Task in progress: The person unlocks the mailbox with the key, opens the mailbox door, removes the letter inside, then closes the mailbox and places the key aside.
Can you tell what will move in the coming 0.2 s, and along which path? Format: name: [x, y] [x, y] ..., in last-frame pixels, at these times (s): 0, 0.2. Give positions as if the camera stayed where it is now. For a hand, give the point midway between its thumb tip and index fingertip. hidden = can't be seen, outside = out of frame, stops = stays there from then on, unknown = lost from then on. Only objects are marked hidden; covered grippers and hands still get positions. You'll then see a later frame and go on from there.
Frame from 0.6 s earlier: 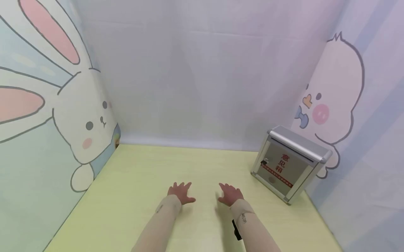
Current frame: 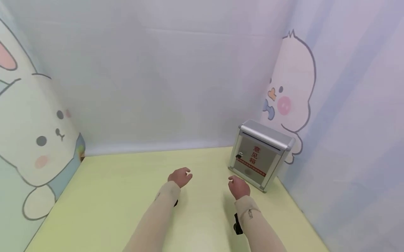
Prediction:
left hand: [190, 176] [200, 171]
right hand: [231, 183] [243, 183]

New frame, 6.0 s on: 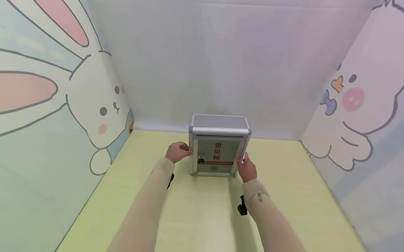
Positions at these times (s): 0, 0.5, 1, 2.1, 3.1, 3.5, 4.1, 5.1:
right hand: [243, 157] [217, 161] [203, 164] [199, 165] [199, 166] [199, 166] [201, 166] [202, 166]

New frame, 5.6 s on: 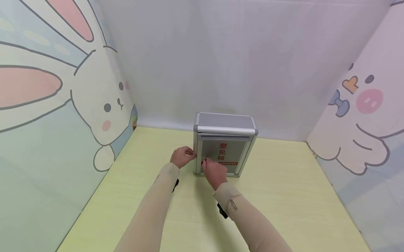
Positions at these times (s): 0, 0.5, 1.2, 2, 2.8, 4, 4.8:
small black-headed key: [205, 160] [205, 162] [205, 167] [209, 171] [211, 175] [223, 185] [233, 192]
right hand: [207, 167] [207, 169] [209, 173] [213, 178] [215, 182] [227, 191] [238, 197]

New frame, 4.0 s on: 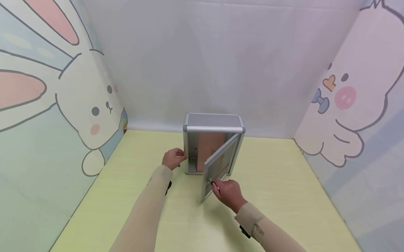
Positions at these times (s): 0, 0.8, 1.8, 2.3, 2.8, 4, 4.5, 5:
small black-headed key: [213, 183] [223, 189] [228, 190] [227, 191] stops
pink envelope: [208, 148] [208, 148] [208, 148] [212, 147] [211, 145] [212, 153] [206, 165] [193, 188]
left hand: [185, 157] [185, 158] [200, 151] [198, 145] [200, 144] [202, 145] [197, 153] [188, 174]
right hand: [217, 188] [228, 193] [231, 195] [230, 195] stops

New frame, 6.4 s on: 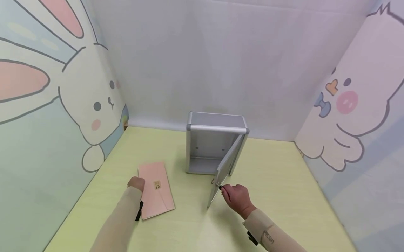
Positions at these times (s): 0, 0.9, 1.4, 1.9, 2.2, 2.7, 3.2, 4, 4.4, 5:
small black-headed key: [220, 187] [217, 185] [211, 180] [204, 172] [201, 167] [198, 161] [198, 158] stops
left hand: [139, 186] [181, 153] [186, 152] stops
right hand: [224, 192] [221, 191] [214, 186] [207, 179] [203, 173] [200, 168] [199, 165] [196, 165] stops

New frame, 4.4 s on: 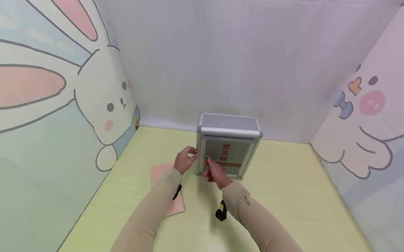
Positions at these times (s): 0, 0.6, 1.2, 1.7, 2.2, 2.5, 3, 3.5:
small black-headed key: [208, 160] [209, 160] [207, 162] [206, 163] [210, 174] [215, 189] [215, 193] hidden
right hand: [205, 164] [205, 165] [209, 168] [208, 169] [212, 180] [220, 195] [221, 201] unknown

